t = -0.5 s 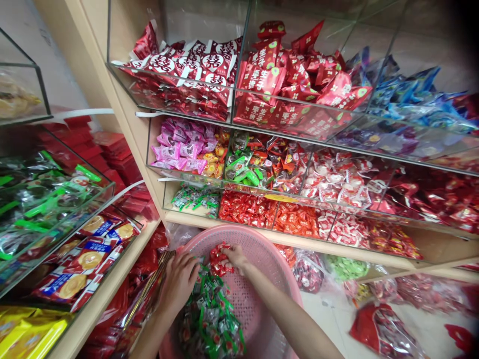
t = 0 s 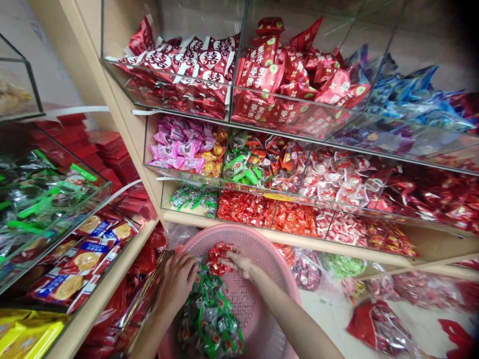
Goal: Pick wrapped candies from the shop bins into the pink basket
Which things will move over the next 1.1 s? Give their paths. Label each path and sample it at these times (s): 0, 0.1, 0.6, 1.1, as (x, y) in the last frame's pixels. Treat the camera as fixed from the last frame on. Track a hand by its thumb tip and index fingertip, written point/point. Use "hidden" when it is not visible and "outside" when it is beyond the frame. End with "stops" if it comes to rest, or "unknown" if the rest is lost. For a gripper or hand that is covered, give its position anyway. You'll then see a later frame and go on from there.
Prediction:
right hand: (223, 253)/(226, 250) (219, 254)/(223, 251) (218, 252)/(221, 250) (215, 257)/(216, 251)

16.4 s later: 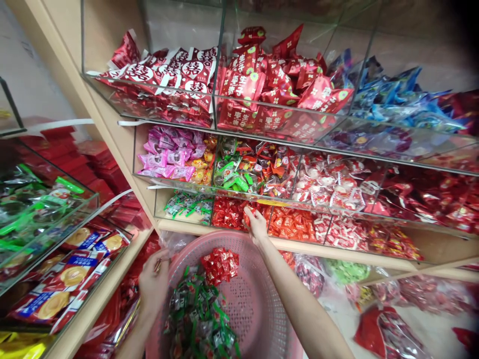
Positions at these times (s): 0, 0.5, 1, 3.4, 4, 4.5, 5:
handful of red wrapped candies: (249, 214) (230, 281) (233, 283) hidden hidden hidden hidden
left hand: (166, 259)/(167, 252) (220, 268)/(219, 264) (214, 260)/(210, 263) (204, 263)/(205, 262) (237, 266)/(234, 265) (219, 257)/(217, 259) (215, 252)/(213, 253)
right hand: (246, 208)/(249, 214) (228, 268)/(228, 268) (229, 272)/(233, 272) unknown

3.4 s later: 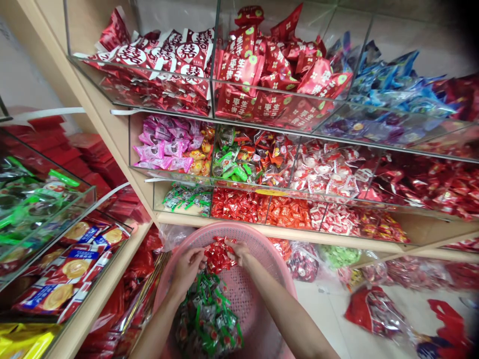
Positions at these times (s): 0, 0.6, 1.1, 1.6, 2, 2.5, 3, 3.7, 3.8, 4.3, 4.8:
left hand: (204, 253)/(206, 252) (236, 255)/(234, 254) (219, 246)/(217, 249) (215, 242)/(213, 243) (200, 247)/(199, 248) (177, 257)/(176, 253) (170, 262)/(170, 257) (169, 262)/(169, 257) (169, 263)/(169, 257) (171, 263)/(171, 258) (175, 262)/(175, 258)

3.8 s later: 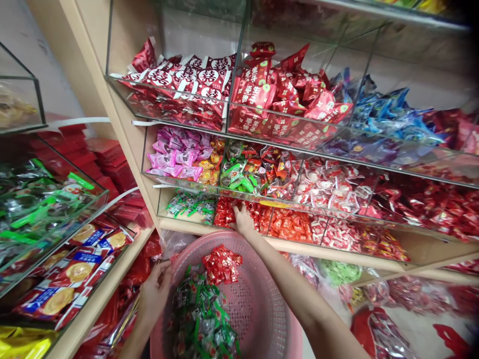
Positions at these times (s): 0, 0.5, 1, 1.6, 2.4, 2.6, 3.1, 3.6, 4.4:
handful of red wrapped candies: hidden (237, 210) (243, 215) (229, 283) (230, 285) (233, 285) (232, 287) (227, 292) hidden
left hand: (171, 270)/(171, 264) (174, 270)/(173, 265) (177, 270)/(177, 265) (225, 272)/(225, 274) (209, 264)/(206, 268) (199, 260)/(197, 260) (210, 258)/(213, 259) (220, 271)/(221, 272) (219, 270)/(221, 275)
right hand: (232, 223)/(233, 207) (238, 221)/(232, 212) (237, 218)/(238, 209) (227, 272)/(228, 270) (231, 270)/(230, 271) (233, 272)/(234, 274) (233, 273)/(233, 275) (225, 280)/(224, 278) (229, 277)/(227, 281)

